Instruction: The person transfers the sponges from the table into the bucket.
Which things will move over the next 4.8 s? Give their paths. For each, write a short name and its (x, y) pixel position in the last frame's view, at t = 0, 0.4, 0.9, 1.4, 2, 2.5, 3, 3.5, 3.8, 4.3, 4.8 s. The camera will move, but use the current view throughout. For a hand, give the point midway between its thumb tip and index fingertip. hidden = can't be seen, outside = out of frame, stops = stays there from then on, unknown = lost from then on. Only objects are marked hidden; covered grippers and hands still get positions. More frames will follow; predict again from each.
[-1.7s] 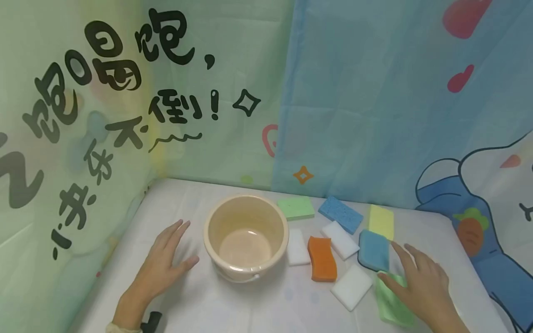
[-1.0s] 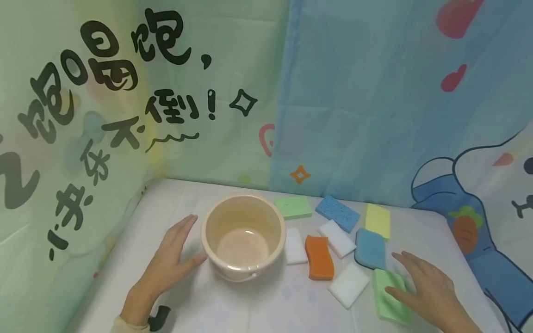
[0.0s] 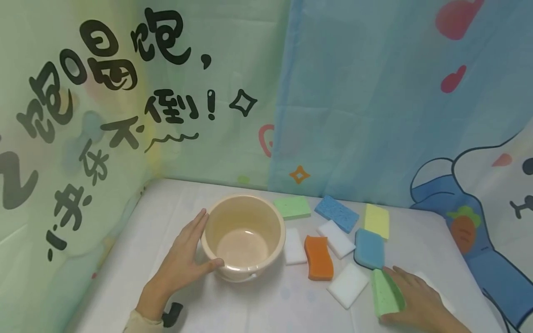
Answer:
light green sponge: (390, 295) (389, 295) (389, 297) (377, 285) (344, 261) (330, 250) (301, 232) (271, 222) (255, 221) (239, 233) (237, 240)
right hand: (391, 284) (392, 286) (395, 289) (383, 280) (353, 254) (338, 244) (313, 229) (285, 219) (269, 217) (256, 228) (254, 234)

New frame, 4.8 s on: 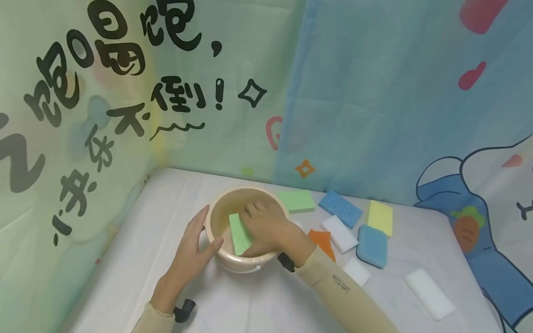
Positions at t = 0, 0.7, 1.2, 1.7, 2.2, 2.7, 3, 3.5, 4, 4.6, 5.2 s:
wavy orange sponge: (323, 245) (323, 245) (323, 245) (323, 245) (323, 245) (323, 245) (329, 252) (324, 251) (330, 254) (329, 251) (326, 250)
right hand: (258, 228) (266, 227) (299, 217) (336, 223) (345, 240) (336, 245) (333, 245) (332, 246) (336, 245) (338, 242) (336, 241)

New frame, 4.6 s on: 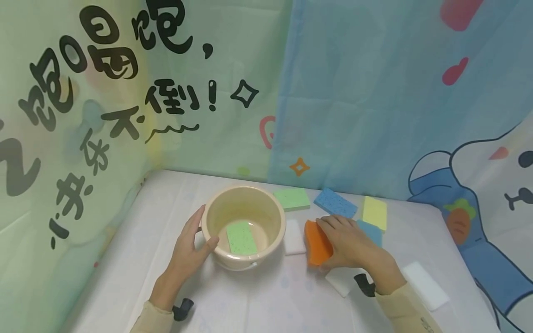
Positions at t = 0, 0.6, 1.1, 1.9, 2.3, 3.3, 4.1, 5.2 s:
wavy orange sponge: (318, 243) (316, 242) (316, 238) (297, 225) (274, 216) (240, 229) (239, 237) (239, 237)
right hand: (332, 238) (330, 237) (329, 231) (312, 220) (289, 213) (255, 224) (261, 221) (314, 218)

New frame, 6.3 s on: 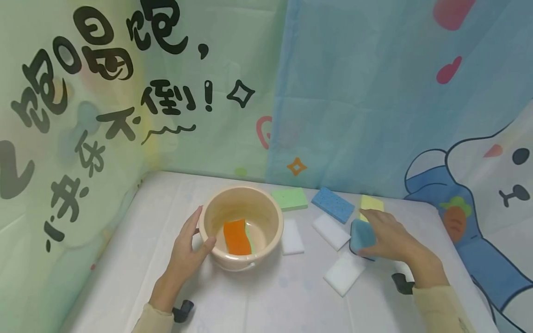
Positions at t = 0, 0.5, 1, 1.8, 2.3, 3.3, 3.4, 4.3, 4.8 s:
rounded blue sponge: (363, 239) (363, 238) (362, 237) (365, 236) (360, 232) (336, 221) (334, 219) (297, 211) (267, 213)
right hand: (370, 227) (373, 233) (372, 233) (375, 232) (370, 228) (349, 217) (346, 215) (312, 208) (281, 210)

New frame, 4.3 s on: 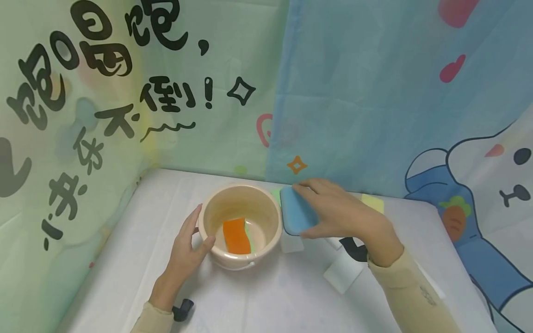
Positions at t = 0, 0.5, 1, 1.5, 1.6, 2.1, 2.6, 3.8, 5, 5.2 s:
rounded blue sponge: (299, 211) (268, 212) (245, 219) (236, 229) (235, 229) (236, 234) stops
right hand: (312, 207) (282, 209) (260, 217) (252, 224) (251, 225) (251, 228) (257, 221) (320, 212) (367, 204) (371, 205)

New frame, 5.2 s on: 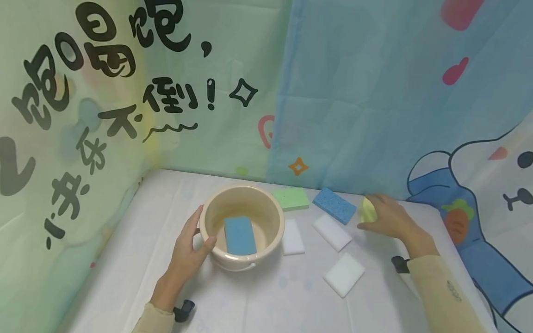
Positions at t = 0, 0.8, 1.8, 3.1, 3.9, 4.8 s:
yellow sponge: (369, 211) (369, 212) (370, 213) (346, 218) (321, 216) (281, 212)
right hand: (373, 208) (380, 211) (380, 209) (357, 214) (334, 210) (297, 208)

